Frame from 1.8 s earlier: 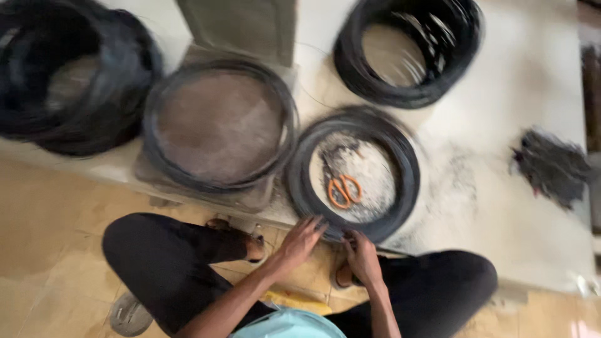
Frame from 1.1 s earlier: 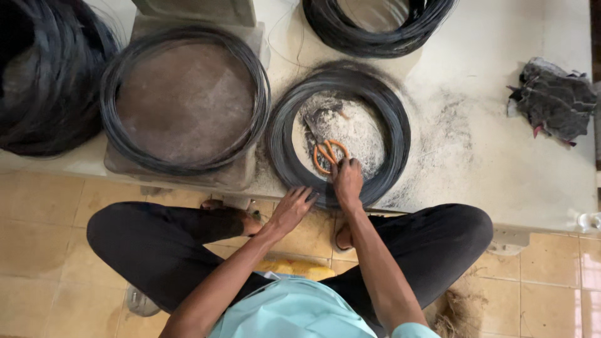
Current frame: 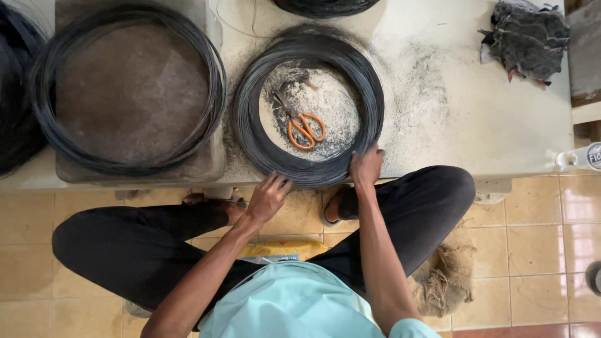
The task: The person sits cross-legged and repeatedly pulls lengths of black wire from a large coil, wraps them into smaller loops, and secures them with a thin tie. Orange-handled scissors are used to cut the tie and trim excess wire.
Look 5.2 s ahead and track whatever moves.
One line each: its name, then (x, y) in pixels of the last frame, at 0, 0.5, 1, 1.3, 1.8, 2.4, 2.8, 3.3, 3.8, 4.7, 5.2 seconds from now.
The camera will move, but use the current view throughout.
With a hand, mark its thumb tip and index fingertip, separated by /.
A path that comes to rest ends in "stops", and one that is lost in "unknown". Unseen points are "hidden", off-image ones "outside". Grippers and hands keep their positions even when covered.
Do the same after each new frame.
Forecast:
left hand: (283, 189)/(290, 185) (286, 186)/(292, 184) (287, 187)/(291, 187) (288, 186)/(291, 186) (286, 185)/(294, 183) (293, 185)/(296, 182) (252, 147)/(236, 149) (258, 156)/(259, 167) (258, 152)/(261, 160) (246, 144)/(247, 146) (243, 143)/(244, 145)
right hand: (354, 153)/(370, 147) (364, 140)/(371, 135) (365, 145)/(373, 146) (368, 143)/(374, 144) (365, 130)/(368, 134) (373, 114)/(376, 108) (376, 116)/(376, 109) (374, 118)/(375, 111) (313, 162)/(310, 144) (278, 183)/(280, 171) (263, 166)/(266, 168)

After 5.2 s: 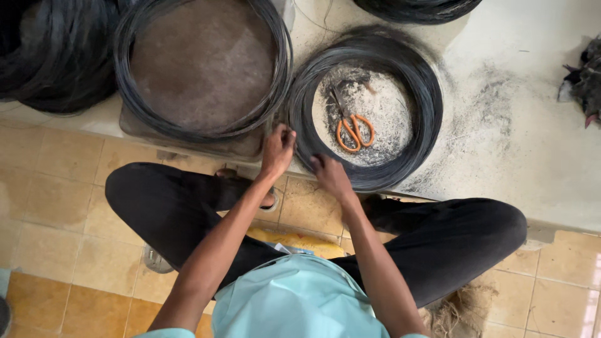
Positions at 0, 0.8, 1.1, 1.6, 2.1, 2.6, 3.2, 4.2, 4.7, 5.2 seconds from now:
thin loop of black wire strands: hidden hidden hidden hidden hidden hidden hidden (374, 118) (387, 119) (366, 121)
left hand: (294, 133)/(293, 134) (288, 129)/(287, 125) (306, 128)/(296, 131) (304, 132)/(302, 138) (305, 131)/(303, 139) (305, 126)/(303, 132) (306, 128)/(304, 135) (324, 120)/(314, 119) (340, 60)/(336, 61) (327, 60)/(324, 55)
right hand: (307, 159)/(309, 161) (315, 158)/(318, 158) (316, 162)/(318, 161) (316, 167)/(319, 169) (321, 168)/(320, 170) (402, 156)/(429, 153) (413, 142)/(440, 138) (426, 66)/(429, 63) (449, 68)/(446, 68) (430, 116)/(427, 131)

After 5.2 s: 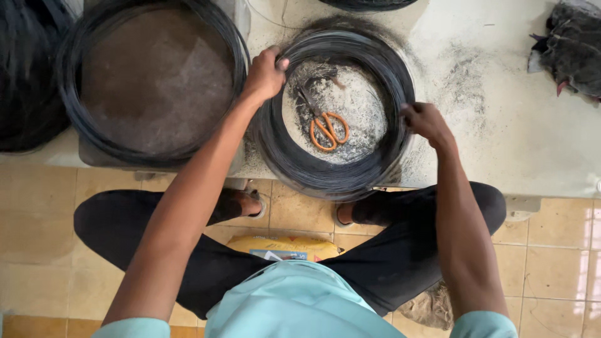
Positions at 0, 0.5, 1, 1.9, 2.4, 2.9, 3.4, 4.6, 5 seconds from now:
thin loop of black wire strands: (336, 118) (350, 131) (354, 157) (349, 154) (364, 108) (367, 101) (388, 98) (356, 106) (344, 125)
left hand: (286, 60)/(284, 55) (286, 64)/(280, 71) (285, 100)/(283, 97) (278, 118)/(278, 99) (269, 85)/(263, 46) (278, 62)/(254, 43) (301, 69)/(268, 46) (293, 46)/(293, 49) (279, 69)/(283, 63)
right hand: (401, 105)/(400, 119) (428, 93)/(435, 108) (422, 116)/(433, 129) (424, 137)/(419, 130) (441, 83)/(450, 79) (450, 82)/(443, 84) (466, 95)/(457, 91) (436, 109)/(427, 108) (397, 135)/(417, 149)

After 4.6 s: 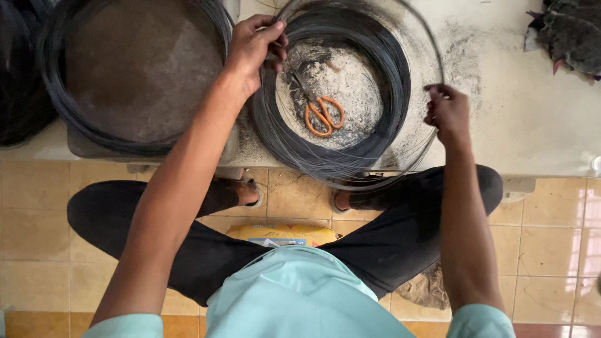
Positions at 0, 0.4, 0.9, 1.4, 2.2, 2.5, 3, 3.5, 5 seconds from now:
thin loop of black wire strands: (351, 88) (339, 109) (355, 103) (376, 130) (386, 145) (378, 145) (371, 120) (362, 108) (354, 79)
left hand: (285, 26)/(285, 29) (271, 51)/(275, 45) (267, 57)/(276, 61) (281, 129)/(279, 121) (305, 173)/(310, 178) (296, 174)/(298, 177) (280, 159)/(276, 142) (272, 119)/(267, 119) (269, 76)/(280, 74)
right hand: (432, 90)/(423, 89) (393, 118)/(414, 132) (437, 107)/(435, 109) (459, 96)/(450, 106) (458, 105)/(445, 109) (463, 109)/(448, 110) (477, 93)/(457, 92) (460, 80)/(452, 82) (425, 93)/(428, 91)

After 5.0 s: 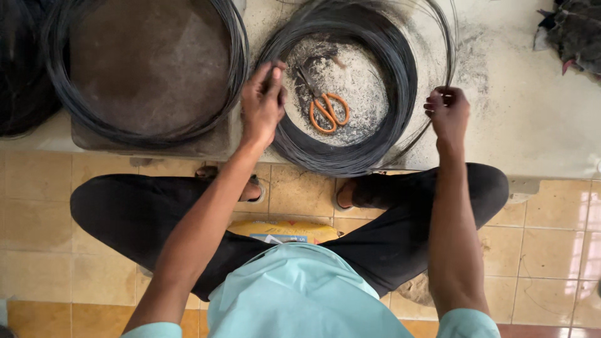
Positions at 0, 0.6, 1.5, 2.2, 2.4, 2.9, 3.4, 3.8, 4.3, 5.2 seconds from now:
orange-handled scissors: (324, 104) (319, 102) (372, 80) (406, 79) (409, 78) (411, 77) (427, 73) (377, 82) (375, 73) (348, 114)
thin loop of black wire strands: (362, 77) (363, 86) (380, 75) (354, 80) (346, 87) (341, 89) stops
left hand: (277, 72)/(288, 71) (291, 71)/(298, 69) (289, 60)/(298, 59) (289, 57)/(297, 58) (286, 60)/(291, 66) (352, 21)/(350, 12) (372, 54)/(379, 47) (370, 61)/(376, 53) (372, 64)/(373, 61) (366, 62)/(374, 50)
right hand: (434, 92)/(436, 90) (316, 126)/(337, 114) (373, 101)/(378, 95) (405, 101)/(412, 84) (407, 99)/(411, 86) (408, 96)/(417, 78) (410, 80)/(418, 82) (378, 81)/(356, 98) (367, 63)/(356, 93) (377, 109)/(386, 105)

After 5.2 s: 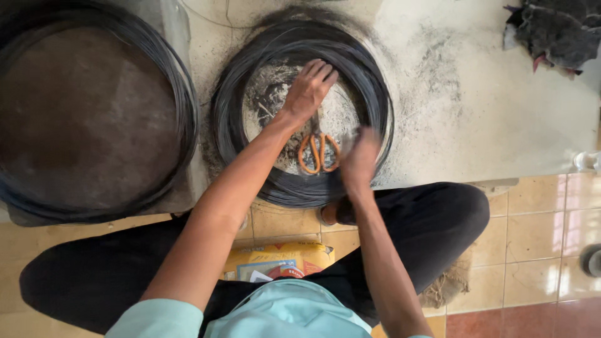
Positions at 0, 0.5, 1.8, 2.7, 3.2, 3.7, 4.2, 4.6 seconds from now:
thin loop of black wire strands: (307, 120) (313, 119) (323, 157) (350, 151) (336, 146) (314, 155) (322, 165) (325, 177)
left hand: (330, 85)/(336, 73) (257, 99)/(231, 83) (207, 120)/(226, 120) (229, 124)/(199, 107) (218, 129)/(234, 135) (250, 145)/(256, 150) (262, 171)/(262, 168) (271, 180)/(268, 173)
right hand: (346, 136)/(356, 131) (388, 133)/(394, 137) (420, 163)/(414, 160) (487, 184)/(468, 182) (447, 122)/(436, 121) (272, 214)/(276, 172) (292, 206)/(291, 201) (289, 208)/(290, 196)

